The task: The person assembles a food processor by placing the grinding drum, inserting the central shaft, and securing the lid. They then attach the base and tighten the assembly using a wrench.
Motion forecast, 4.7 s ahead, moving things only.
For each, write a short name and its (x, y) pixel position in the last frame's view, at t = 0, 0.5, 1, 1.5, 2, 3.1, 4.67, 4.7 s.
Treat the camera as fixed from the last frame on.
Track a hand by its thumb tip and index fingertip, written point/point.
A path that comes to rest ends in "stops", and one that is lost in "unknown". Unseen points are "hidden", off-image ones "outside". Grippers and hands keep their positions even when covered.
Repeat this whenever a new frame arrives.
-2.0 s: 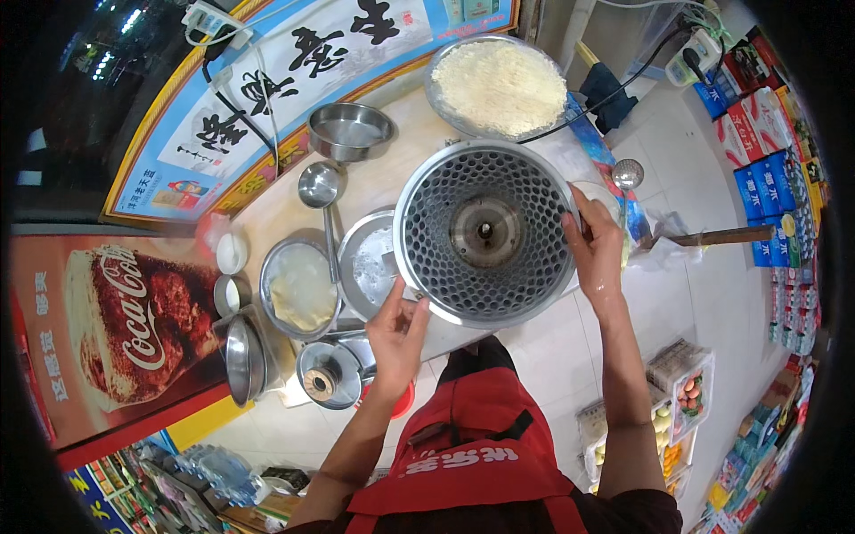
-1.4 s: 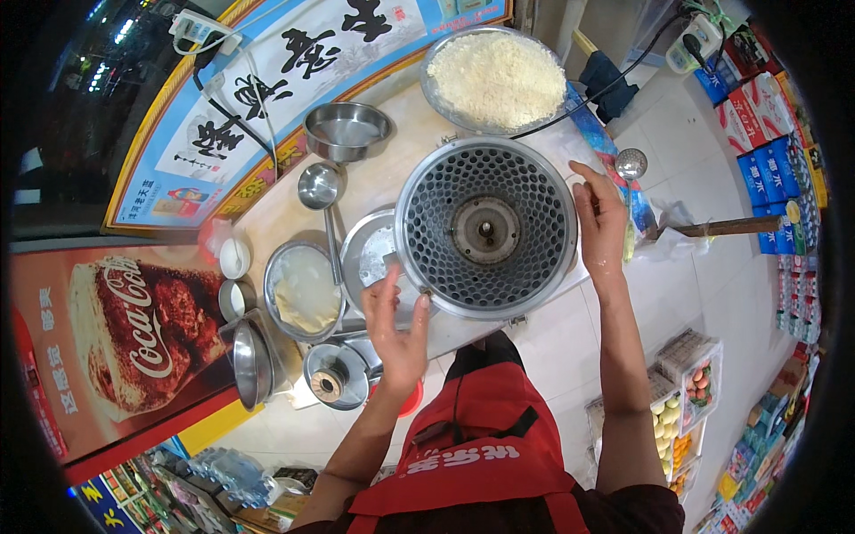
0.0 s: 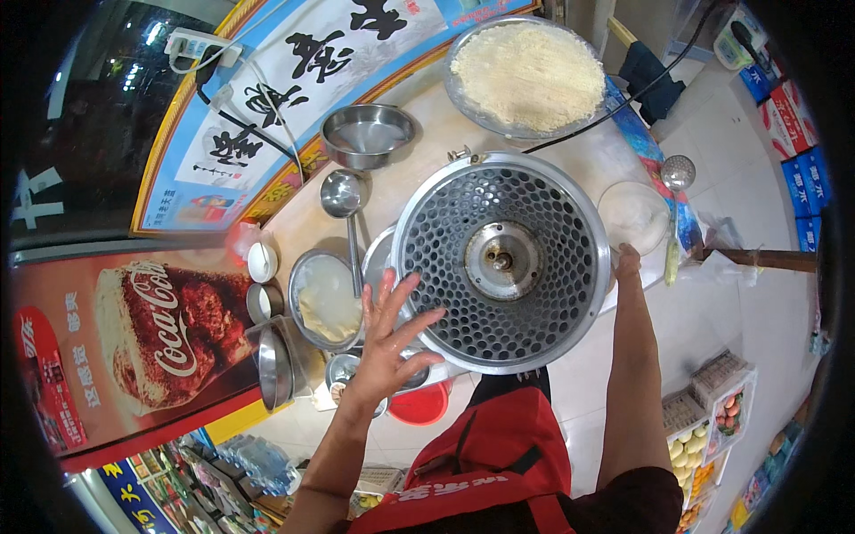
translucent mesh filter cone: (632, 218) (632, 218) (632, 215) (632, 220) (702, 250) outside outside outside
left hand: (445, 365)/(441, 317) (448, 357)/(443, 311) (447, 359)/(438, 310) (451, 361)/(446, 315) (467, 357)/(454, 322) (460, 283)/(463, 235) (429, 309)/(349, 263) (431, 318)/(351, 267)
right hand: (612, 254)/(618, 246) (630, 238)/(629, 231) (622, 236)/(630, 222) (621, 235)/(624, 230) (753, 214)/(725, 214) (547, 321)/(546, 311) (510, 346)/(558, 297) (510, 340)/(560, 294)

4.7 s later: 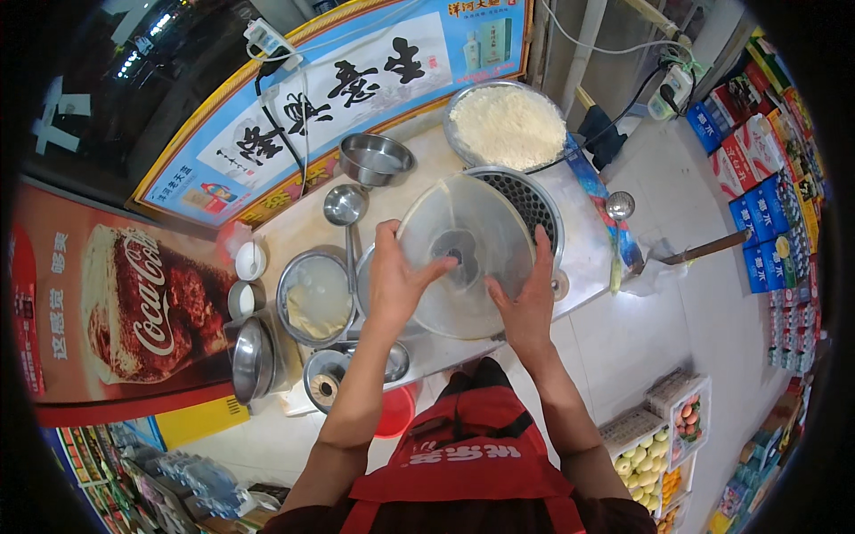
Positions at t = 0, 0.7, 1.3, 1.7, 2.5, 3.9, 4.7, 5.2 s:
translucent mesh filter cone: (465, 256) (482, 259) (493, 237) (489, 249) (493, 239) (503, 237) stops
left hand: (451, 262)/(398, 223) (446, 253)/(427, 220) (450, 223)/(445, 186) (450, 237)/(452, 205) (441, 231)/(447, 194) (463, 228)/(461, 197) (458, 243)/(458, 208) (456, 238)/(458, 205)
right hand: (505, 276)/(538, 231) (526, 281)/(522, 240) (536, 247)/(529, 208) (531, 260)/(526, 227) (527, 243)/(522, 212) (479, 277)/(486, 277) (481, 286)/(498, 287) (478, 284)/(494, 286)

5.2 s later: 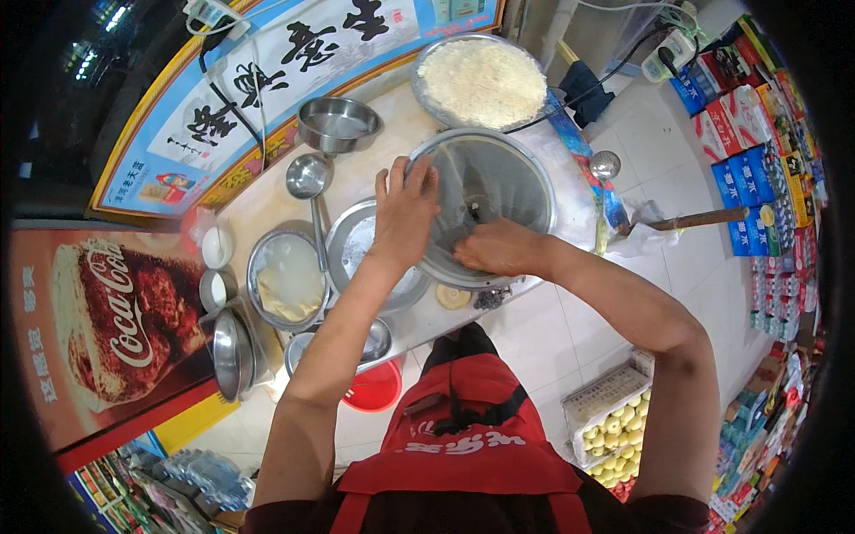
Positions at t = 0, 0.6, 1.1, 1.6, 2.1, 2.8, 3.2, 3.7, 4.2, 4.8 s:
left hand: (432, 210)/(433, 173) (424, 201)/(437, 170) (446, 247)/(452, 226) (453, 235)/(449, 232) (458, 231)/(460, 234) (452, 243)/(446, 236) (451, 225)/(449, 224) (450, 226)/(449, 227) (449, 174)/(475, 157) (456, 200)/(460, 183)
right hand: (461, 261)/(478, 261) (457, 257)/(473, 256) (486, 265)/(510, 250) (466, 253)/(469, 243) (476, 255)/(487, 256) (493, 222)/(499, 215) (493, 226)/(488, 219) stops

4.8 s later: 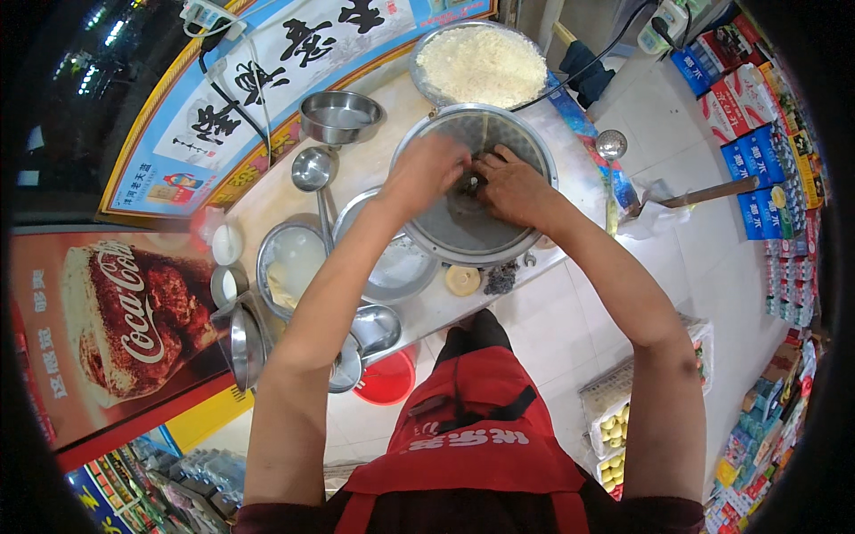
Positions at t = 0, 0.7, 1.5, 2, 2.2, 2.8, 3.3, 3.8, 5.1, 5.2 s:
yellow rubber gasket disc: (462, 279) (462, 279) (464, 274) (424, 257) (410, 250) (372, 272) (343, 272) (418, 196) (470, 189) (471, 189)
left hand: (456, 179)/(459, 161) (373, 240)/(373, 230) (402, 323)/(402, 314) (400, 319)/(402, 311) (401, 296)/(405, 290) (356, 271)/(376, 271) (340, 267)/(349, 264) (401, 199)/(403, 188) (450, 222)/(451, 224) (450, 227)/(449, 230)
right hand: (491, 205)/(486, 197) (530, 246)/(533, 233) (478, 276)/(478, 264) (422, 256)/(423, 248) (420, 245)/(422, 246) (387, 281)/(393, 279) (349, 265)/(353, 261) (451, 189)/(448, 188) (490, 205)/(487, 201) (489, 204)/(485, 199)

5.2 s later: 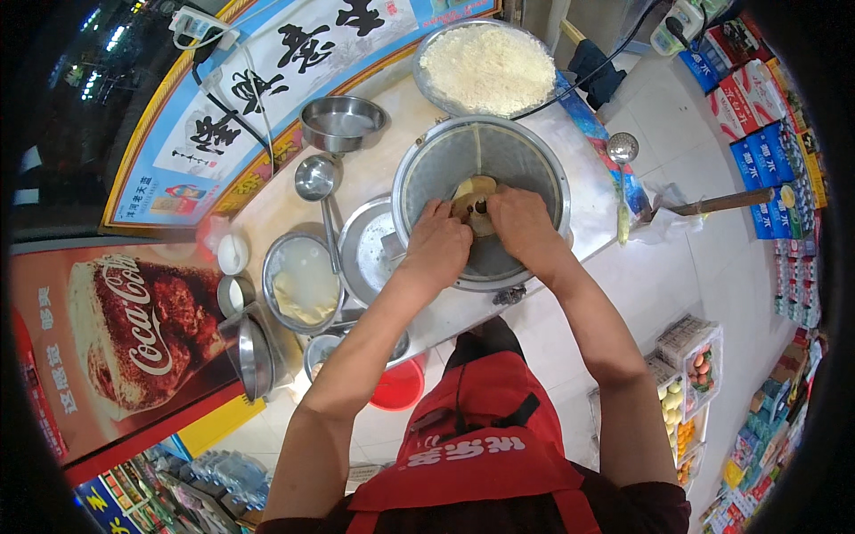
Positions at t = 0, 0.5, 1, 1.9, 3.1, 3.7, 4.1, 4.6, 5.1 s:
steel wool scrubber: (508, 296) (508, 296) (508, 296) (508, 296) (468, 293) (386, 270) (406, 248) (387, 269) (409, 243)
left hand: (457, 244)/(456, 246) (461, 245)/(466, 251) (502, 240)/(509, 215) (397, 312)/(398, 300) (391, 284)/(382, 276) (383, 283)/(383, 272) (394, 275)/(390, 260) (386, 279)/(386, 273) (397, 280)/(391, 267)
right hand: (497, 219)/(493, 213) (496, 205)/(495, 200) (611, 192)/(599, 183) (544, 278)/(558, 263) (469, 300)/(469, 276) (387, 269)/(379, 263) (414, 253)/(405, 245) (397, 267)/(385, 258) (411, 245)/(401, 232)

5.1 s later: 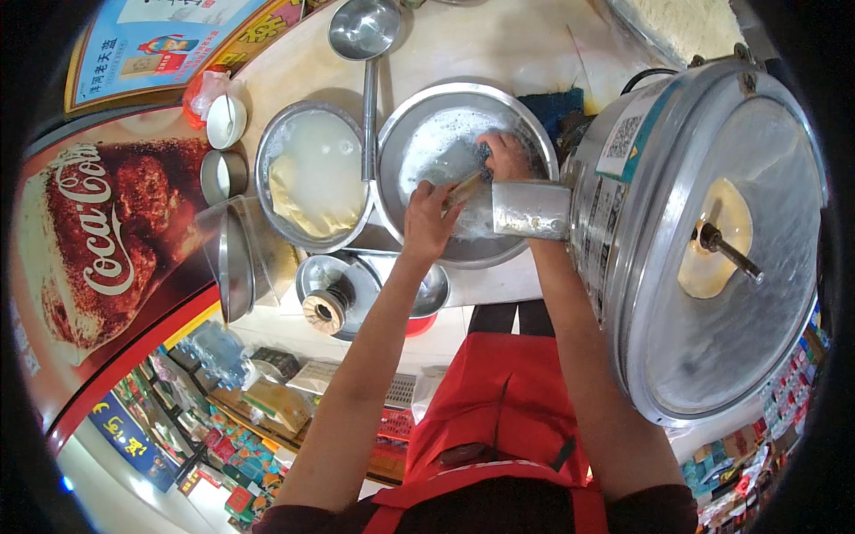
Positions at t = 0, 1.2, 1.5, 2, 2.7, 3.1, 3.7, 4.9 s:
brown grinding stone disc: (465, 190) (446, 193) (449, 188) (454, 188) (446, 200) (463, 197) (450, 193) (451, 191)
steel wool scrubber: (485, 158) (477, 156) (462, 171) (489, 167) (477, 180) (473, 170) (470, 168) (514, 267)
left hand: (455, 209)/(450, 187) (443, 205)/(435, 195) (449, 202)/(441, 192) (450, 204)/(442, 189) (436, 218)/(430, 207) (458, 212)/(451, 197) (450, 211)/(443, 199) (424, 181)/(443, 176)
right hand: (485, 160)/(478, 139) (477, 166)/(469, 147) (466, 174)/(462, 160) (496, 165)/(491, 149) (479, 184)/(472, 170) (481, 169)/(479, 157) (478, 165)/(476, 152) (542, 296)/(547, 273)

